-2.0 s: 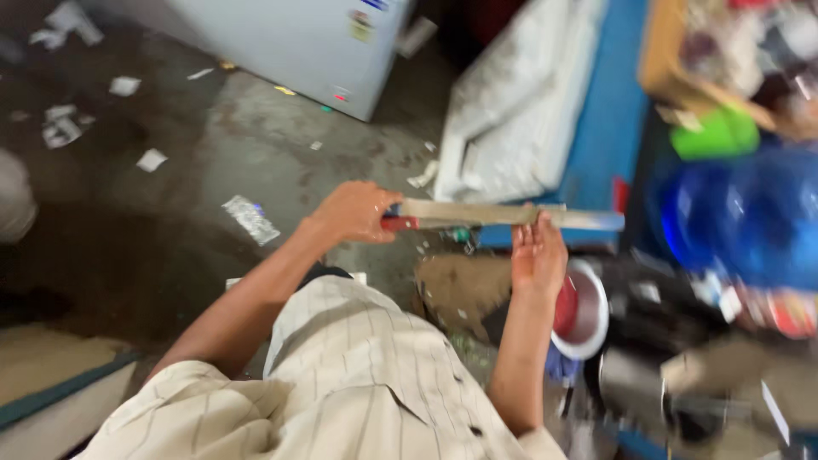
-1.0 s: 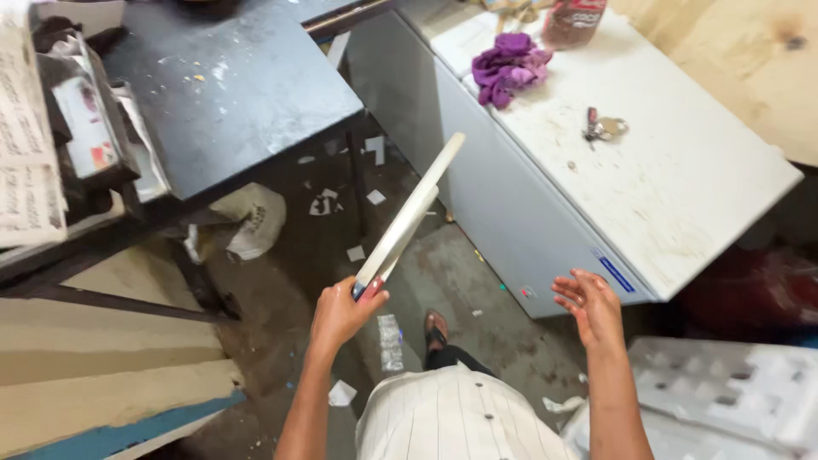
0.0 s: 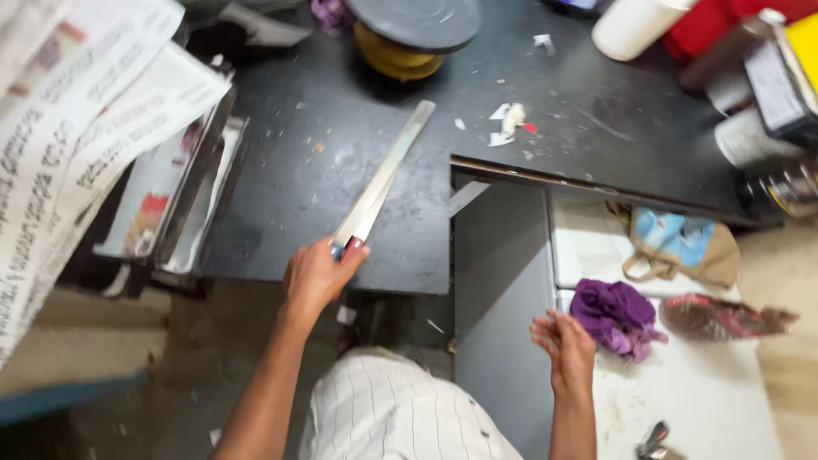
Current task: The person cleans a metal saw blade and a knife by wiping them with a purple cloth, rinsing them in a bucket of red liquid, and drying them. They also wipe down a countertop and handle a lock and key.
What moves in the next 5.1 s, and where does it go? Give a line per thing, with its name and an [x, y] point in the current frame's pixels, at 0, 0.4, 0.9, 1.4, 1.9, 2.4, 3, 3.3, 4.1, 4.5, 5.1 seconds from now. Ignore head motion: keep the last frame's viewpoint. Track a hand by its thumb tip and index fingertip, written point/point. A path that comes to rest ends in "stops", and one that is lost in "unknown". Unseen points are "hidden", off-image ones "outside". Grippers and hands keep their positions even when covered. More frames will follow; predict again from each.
long serrated knife with blue handle: [381, 179] [384, 165] [383, 160] [356, 178] [396, 139] [411, 142] [540, 147] [544, 126] [394, 120] [360, 166] [384, 145]
knife with red handle: [372, 215] [376, 197] [369, 198] stops
grey cake turntable with yellow base: [409, 28] [409, 28] [409, 28] outside [566, 21] [561, 49] stops
purple cloth with pink and blue print: [330, 13] [330, 13] [330, 13] [330, 13] [330, 13] [330, 13] [330, 13] [330, 13] [330, 13] [383, 43] [372, 6]
left hand: [364, 245]/[339, 262] [368, 216]/[342, 229] [398, 232]/[387, 254] [384, 269]/[376, 285] [400, 214]/[388, 231] [397, 220]/[388, 232] [493, 204]/[482, 208] [505, 197]/[490, 190] [423, 204]/[404, 209] [417, 241]/[407, 252] [410, 230]/[405, 235]
right hand: [556, 312]/[548, 310] [503, 172]/[495, 175] [471, 47]/[457, 51] outside [564, 23]/[565, 27] [600, 104]/[595, 102] [614, 212]/[603, 218] [609, 188]/[599, 188] [441, 42]/[436, 33] [352, 23]/[353, 19] [451, 43]/[454, 42]

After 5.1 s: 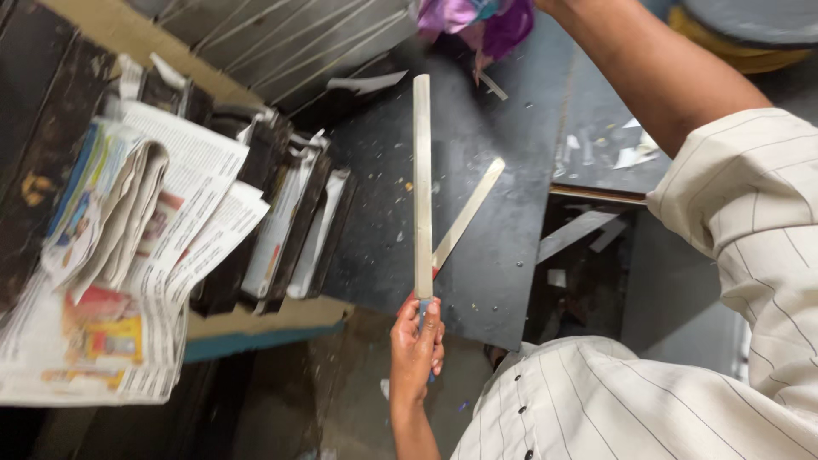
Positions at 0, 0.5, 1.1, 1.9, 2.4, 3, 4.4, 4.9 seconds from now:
long serrated knife with blue handle: [423, 217] [409, 221] [573, 289] outside outside outside [547, 389] [653, 441]
purple cloth with pink and blue print: [479, 23] [572, 231] [551, 411] outside outside outside [545, 442] outside
left hand: [434, 305]/[440, 303] [412, 305]/[419, 298] [481, 372]/[498, 378] outside outside outside [487, 453]/[484, 439] outside
right hand: [558, 53]/[564, 48] [642, 155]/[643, 151] [542, 376]/[540, 368] outside [535, 442]/[534, 431] [613, 411]/[617, 391] [580, 440]/[588, 433] [554, 456]/outside

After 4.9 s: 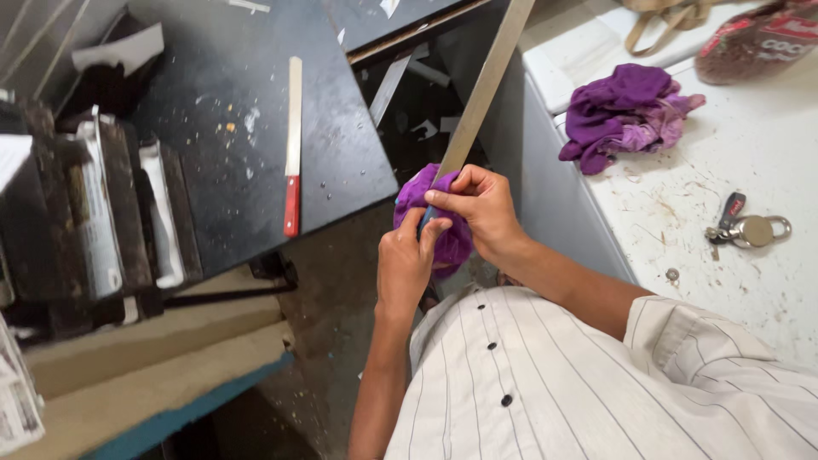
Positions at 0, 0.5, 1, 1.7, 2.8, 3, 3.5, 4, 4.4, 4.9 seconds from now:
long serrated knife with blue handle: [476, 112] [490, 179] [428, 183] [416, 146] [395, 162] [346, 189] [344, 213] [328, 224] [334, 226] [338, 209]
purple cloth with pink and blue print: [432, 217] [525, 118] [558, 99] [403, 273] [394, 272] [397, 303] [412, 315] [403, 302] [395, 271] [402, 316]
left hand: [447, 217]/[430, 217] [427, 282]/[417, 282] [381, 291]/[375, 294] [380, 250]/[389, 261] [294, 238]/[322, 220] [255, 207]/[334, 165] [214, 190]/[276, 195] [201, 217]/[256, 216] [212, 229]/[269, 226] [260, 185]/[283, 205]
right hand: [436, 193]/[458, 191] [571, 74]/[591, 81] [607, 45]/[610, 53] [390, 237]/[403, 196] [402, 261]/[387, 239] [391, 288]/[358, 247] [408, 287]/[395, 246] [396, 286]/[382, 254] [390, 226]/[380, 213] [407, 282]/[403, 264]

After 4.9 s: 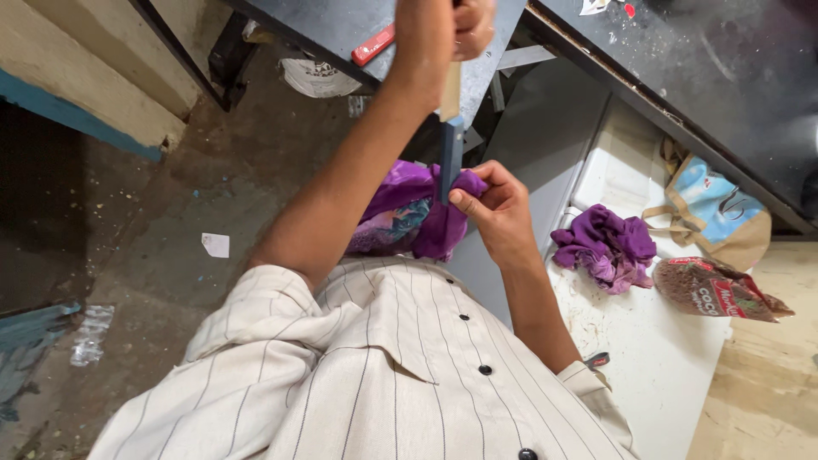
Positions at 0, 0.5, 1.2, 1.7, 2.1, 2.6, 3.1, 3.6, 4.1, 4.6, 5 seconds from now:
long serrated knife with blue handle: [451, 79] [514, 144] [501, 117] [453, 51] [458, 4] [450, 18] stops
purple cloth with pink and blue print: [415, 211] [455, 189] [446, 217] [502, 198] [534, 247] [521, 173] [496, 127] [545, 182] [595, 167] [564, 196] [528, 108]
left hand: outside/[454, 16] outside/[562, 48] outside/[533, 26] outside/[468, 10] [491, 46]/[477, 12] [518, 100]/[541, 118] [515, 70]/[541, 85] [578, 179]/[574, 169] [541, 152]/[553, 125] [542, 279]/[586, 228] [533, 88]/[554, 80]
right hand: [453, 190]/[462, 175] [480, 190]/[505, 184] [465, 199]/[494, 197] [575, 192]/[580, 198] [598, 222]/[595, 228] [567, 131]/[523, 116] [541, 176]/[568, 139] [595, 167]/[579, 156] [606, 152]/[642, 138] [596, 140]/[600, 128] [509, 137]/[516, 108]

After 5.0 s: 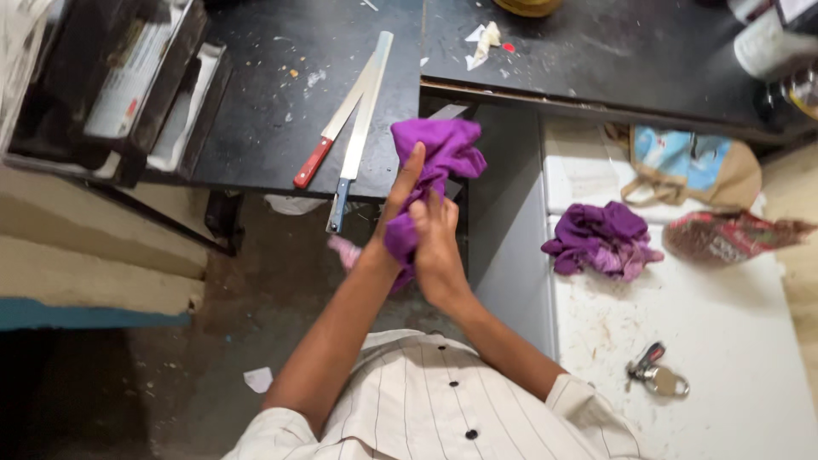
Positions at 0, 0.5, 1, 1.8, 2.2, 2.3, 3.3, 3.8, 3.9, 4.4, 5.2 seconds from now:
long serrated knife with blue handle: [362, 128] [362, 128] [362, 123] [520, 156] [490, 222] [481, 238] [486, 227] [485, 217] [485, 221] [490, 208] [466, 229]
purple cloth with pink and blue print: [428, 179] [455, 193] [475, 226] [451, 239] [507, 217] [542, 205] [552, 204] [436, 276] [440, 271] [447, 263] [488, 227]
left hand: [420, 166]/[441, 148] [464, 235]/[451, 186] [355, 186]/[334, 186] [442, 237]/[436, 253] [431, 267]/[414, 289] [414, 282]/[396, 304] [416, 267]/[398, 290] [440, 252]/[425, 278] [440, 254]/[424, 274] [430, 248]/[410, 276] [403, 267]/[382, 288]
right hand: [420, 209]/[422, 181] [493, 165]/[480, 151] [507, 195]/[500, 187] [453, 219]/[447, 211] [525, 185]/[519, 182] [565, 178]/[551, 174] [555, 181]/[551, 175] [441, 243]/[442, 235] [440, 248]/[439, 240] [444, 246]/[442, 235] [495, 205]/[493, 197]

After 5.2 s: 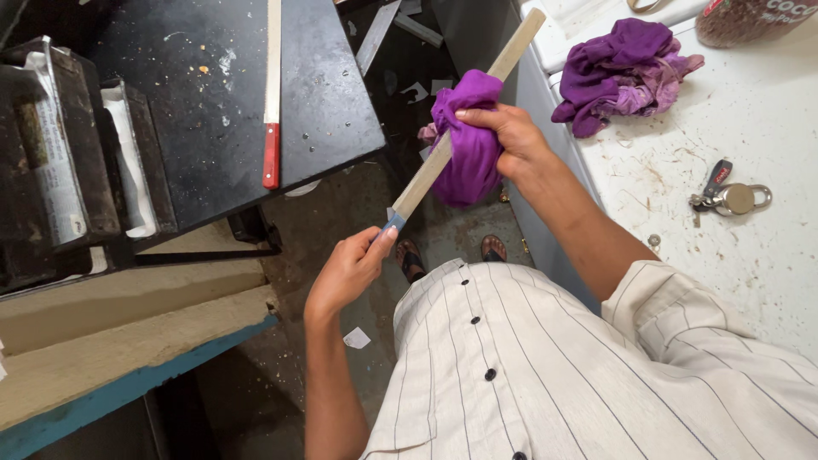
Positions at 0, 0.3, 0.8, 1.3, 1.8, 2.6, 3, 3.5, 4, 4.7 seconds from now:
long serrated knife with blue handle: [441, 156] [437, 128] [452, 185] [381, 128] [408, 134] [367, 78] [300, 123] [286, 158] [256, 186] [292, 194]
purple cloth with pink and blue print: [465, 141] [423, 201] [579, 77] [480, 136] [403, 213] [381, 207] [389, 227] [395, 246] [408, 231] [412, 264]
left hand: [391, 231]/[382, 259] [417, 204]/[410, 229] [365, 285]/[365, 305] [362, 226]/[355, 232] [387, 228]/[380, 232] [296, 183]/[322, 195] [225, 132]/[317, 131] [216, 143]/[303, 138] [192, 176]/[270, 179] [225, 177]/[293, 178]
right hand: [461, 114]/[457, 104] [415, 180]/[410, 166] [592, 29]/[598, 21] [499, 97]/[482, 90] [405, 192]/[398, 188] [386, 211]/[382, 203] [389, 217]/[385, 211] [389, 239]/[383, 227] [400, 198]/[405, 205] [384, 241]/[383, 245]

